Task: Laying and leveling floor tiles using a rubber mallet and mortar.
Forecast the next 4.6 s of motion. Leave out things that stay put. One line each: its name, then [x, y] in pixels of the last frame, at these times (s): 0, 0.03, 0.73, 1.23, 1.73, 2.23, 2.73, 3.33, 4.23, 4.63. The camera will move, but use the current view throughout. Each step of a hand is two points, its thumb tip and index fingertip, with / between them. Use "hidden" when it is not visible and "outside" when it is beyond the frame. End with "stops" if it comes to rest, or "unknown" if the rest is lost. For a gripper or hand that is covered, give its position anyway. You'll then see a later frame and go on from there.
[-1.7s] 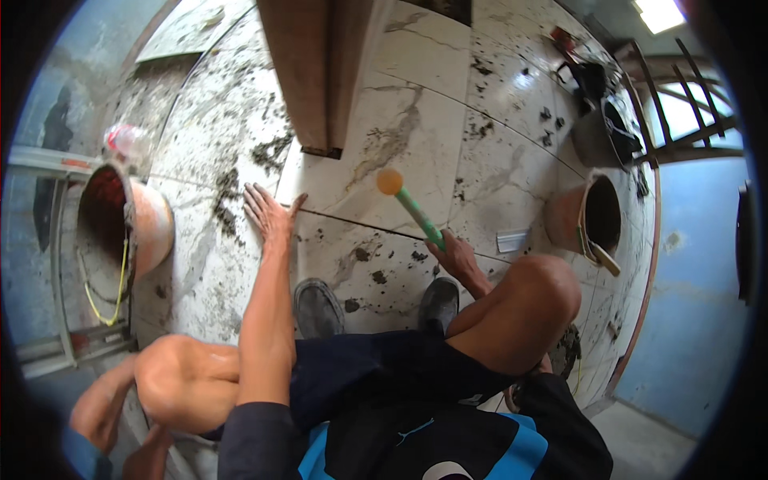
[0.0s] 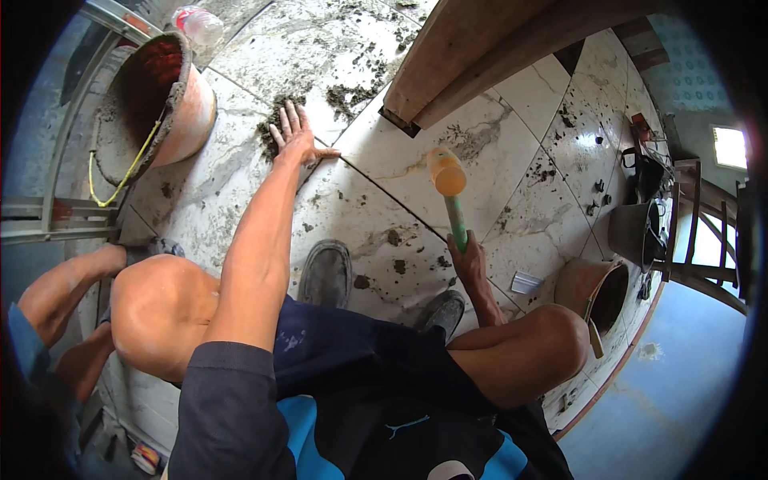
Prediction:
rubber mallet with orange head and green handle: [452, 204] [448, 201] [441, 194] [446, 192] [442, 201] [436, 191] [438, 190] [446, 205] [437, 189] [449, 195]

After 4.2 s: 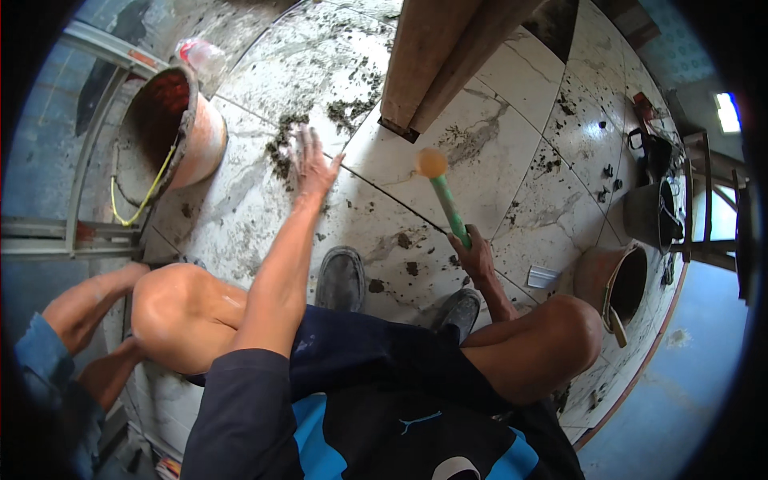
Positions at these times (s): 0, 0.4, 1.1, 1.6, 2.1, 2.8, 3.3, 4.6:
rubber mallet with orange head and green handle: [442, 191] [455, 195] [460, 190] [461, 182] [461, 182] [463, 183] [459, 187] [434, 208]
left hand: [347, 157]/[312, 129] [373, 155]/[345, 133] [373, 157]/[345, 134] [372, 158]/[345, 136] [371, 152]/[343, 134] [373, 129]/[347, 112] [373, 130]/[348, 114] [373, 135]/[338, 123]
right hand: [452, 236]/[462, 234] [460, 237]/[471, 238] [465, 230]/[477, 233] [465, 227]/[478, 229] [467, 225]/[479, 227] [463, 227]/[474, 230] [463, 232]/[474, 235] [456, 252]/[466, 248]

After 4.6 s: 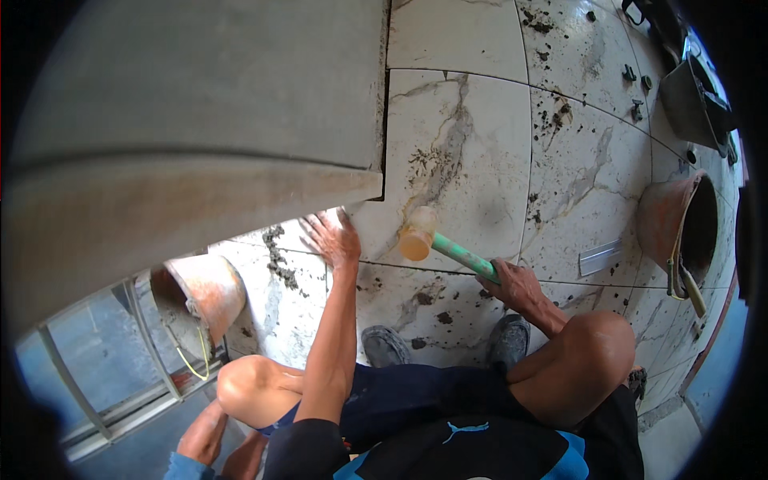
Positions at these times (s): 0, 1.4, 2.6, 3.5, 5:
rubber mallet with orange head and green handle: [444, 245] [461, 220] [463, 216] [458, 225] [443, 227]
left hand: [345, 208]/[313, 208] [328, 204]/[296, 202] [318, 198]/[286, 200] [316, 186]/[282, 193] [334, 200]/[301, 199]
right hand: [484, 282]/[494, 271] [479, 260]/[498, 257] [477, 256]/[495, 252] [472, 262]/[490, 258] [467, 266]/[483, 257]

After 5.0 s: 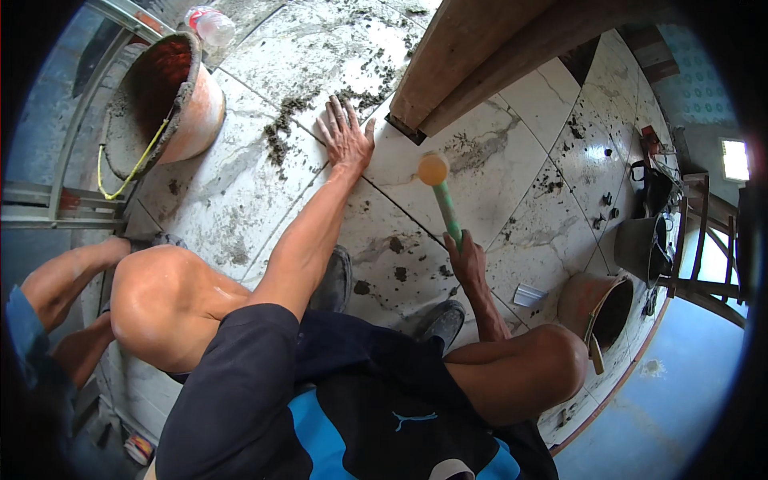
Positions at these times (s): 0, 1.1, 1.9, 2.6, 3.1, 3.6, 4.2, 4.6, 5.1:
rubber mallet with orange head and green handle: [443, 198] [456, 213] [489, 226] [459, 194] [462, 202] [470, 198] [463, 204] [456, 190] [484, 211]
right hand: [445, 239]/[457, 241] [457, 243]/[468, 249] [478, 266]/[479, 271] [460, 242]/[472, 248] [458, 236]/[469, 242] [464, 231]/[474, 238] [456, 236]/[467, 239] [457, 233]/[467, 239] [472, 240]/[478, 245]

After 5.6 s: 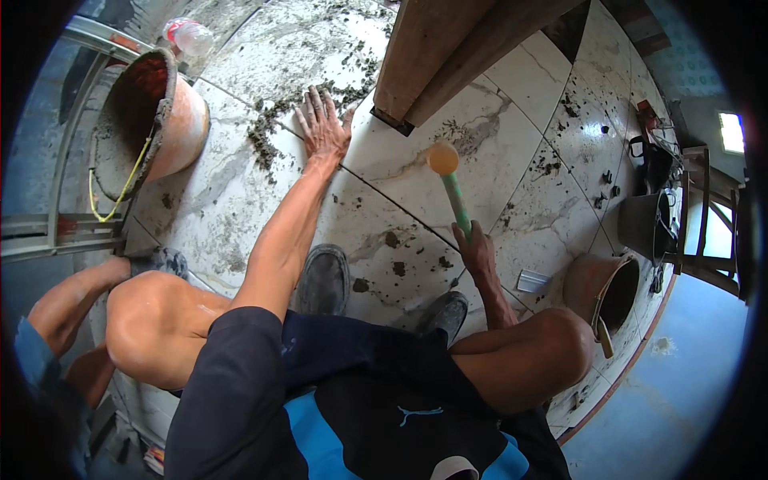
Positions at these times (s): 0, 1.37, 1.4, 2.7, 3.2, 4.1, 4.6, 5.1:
rubber mallet with orange head and green handle: [452, 188] [502, 223] [509, 220] [505, 221] [507, 206] [488, 171] [480, 159] [470, 165]
left hand: [354, 111]/[323, 89] [441, 194]/[442, 163] [441, 194]/[442, 163] [438, 200]/[443, 168] [439, 202]/[443, 169] [380, 162]/[353, 140] stops
right hand: [455, 229]/[468, 234] [508, 266]/[511, 267] [509, 267]/[511, 267] [518, 267]/[520, 260] [516, 250]/[519, 241] [490, 221]/[497, 217] [481, 212]/[489, 205] [476, 215]/[484, 212]

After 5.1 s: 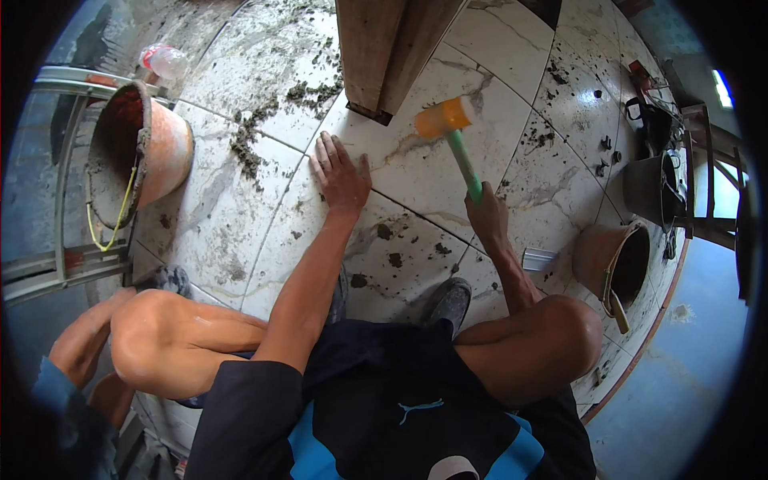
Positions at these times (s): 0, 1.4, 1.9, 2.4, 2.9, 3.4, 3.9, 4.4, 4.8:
rubber mallet with orange head and green handle: [457, 146] [433, 171] [410, 166] [413, 168] [430, 168] [408, 165] [401, 167] stops
left hand: [364, 158]/[333, 137] [353, 161]/[319, 144] [351, 161]/[320, 144] [351, 158]/[320, 143] [328, 113]/[298, 99] stops
right hand: [469, 196]/[478, 193] [437, 211]/[452, 211] [426, 208]/[441, 207] [428, 214]/[443, 211] [433, 216]/[447, 214] [421, 215]/[436, 213] [412, 216]/[427, 209] [407, 203]/[423, 201] [407, 210]/[422, 207]

